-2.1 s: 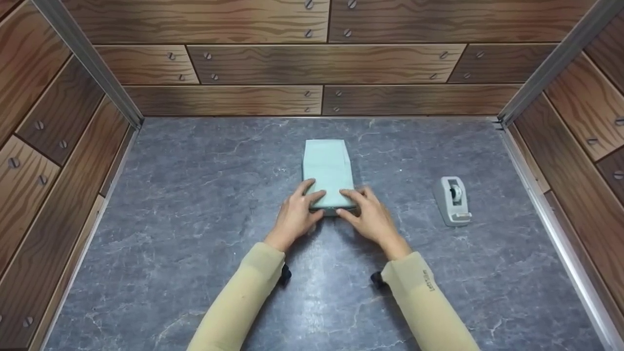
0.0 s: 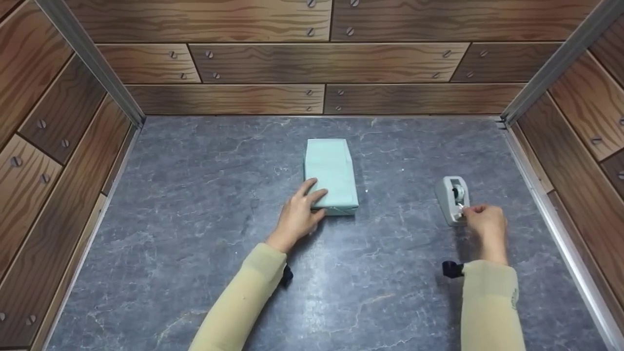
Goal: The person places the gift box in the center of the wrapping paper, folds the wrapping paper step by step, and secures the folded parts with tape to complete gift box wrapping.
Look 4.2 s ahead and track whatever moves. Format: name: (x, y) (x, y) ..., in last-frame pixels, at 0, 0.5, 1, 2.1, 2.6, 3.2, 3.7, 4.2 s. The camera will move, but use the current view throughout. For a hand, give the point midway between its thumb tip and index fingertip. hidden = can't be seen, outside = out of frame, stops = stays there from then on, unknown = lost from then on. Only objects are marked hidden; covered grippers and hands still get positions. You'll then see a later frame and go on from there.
piece of clear tape: (461, 209) (461, 209) (463, 209) (466, 213) (467, 217) (468, 221) (467, 220) (470, 226)

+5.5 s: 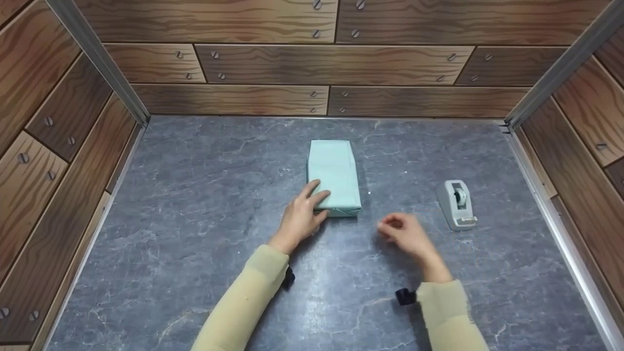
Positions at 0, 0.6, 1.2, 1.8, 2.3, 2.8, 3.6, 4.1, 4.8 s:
piece of clear tape: (377, 225) (340, 215) (335, 212) (334, 210) (333, 210) (333, 210) (334, 210) hidden hidden
right hand: (386, 229) (352, 221) (346, 217) (345, 214) (344, 214) (345, 215) (345, 219) (358, 211) (350, 204)

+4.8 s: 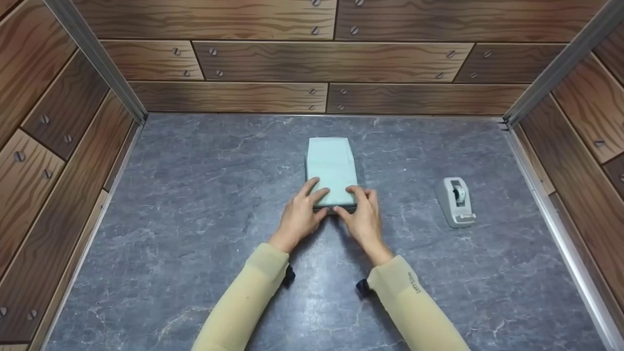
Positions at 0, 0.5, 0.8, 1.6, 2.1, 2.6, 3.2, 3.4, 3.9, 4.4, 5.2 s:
left hand: (338, 202) (337, 202) (338, 202) (337, 202) (337, 203) (330, 191) (321, 185) (322, 185) (323, 186) (322, 194) (325, 186)
right hand: (349, 201) (349, 203) (348, 202) (349, 198) (352, 199) (361, 186) (361, 186) (362, 186) (366, 191) (367, 197) (365, 189)

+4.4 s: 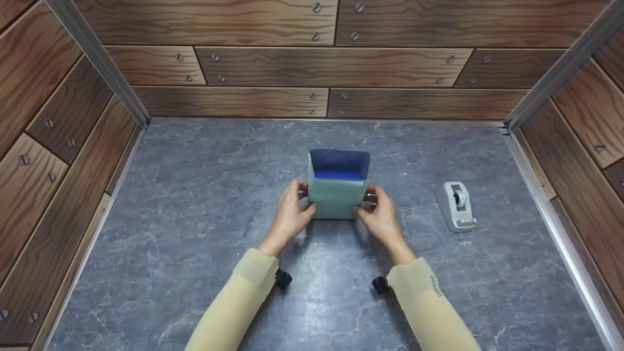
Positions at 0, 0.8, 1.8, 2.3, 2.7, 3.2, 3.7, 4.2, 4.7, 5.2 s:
left hand: (322, 198) (325, 190) (323, 185) (321, 179) (328, 182) (330, 187) (324, 186) (322, 172) (320, 181) (320, 188)
right hand: (367, 201) (365, 193) (370, 189) (371, 186) (371, 187) (370, 188) (370, 190) (368, 187) stops

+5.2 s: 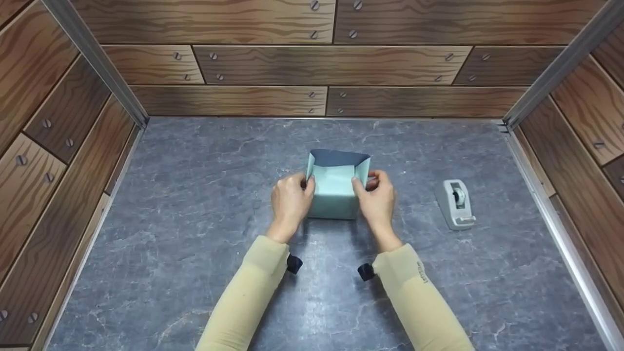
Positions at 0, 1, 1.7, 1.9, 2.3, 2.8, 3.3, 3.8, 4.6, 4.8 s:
right hand: (369, 181) (368, 182) (368, 183) (368, 183) (366, 185) (367, 184) (366, 180) (369, 180) (370, 194) (370, 195)

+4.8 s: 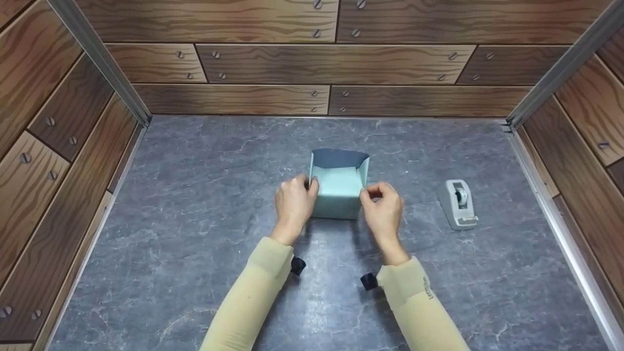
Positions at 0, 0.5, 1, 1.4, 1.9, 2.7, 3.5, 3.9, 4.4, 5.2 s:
right hand: (372, 195) (373, 193) (375, 190) (375, 188) (375, 180) (375, 170) (377, 170) (368, 179) (357, 187) (351, 190)

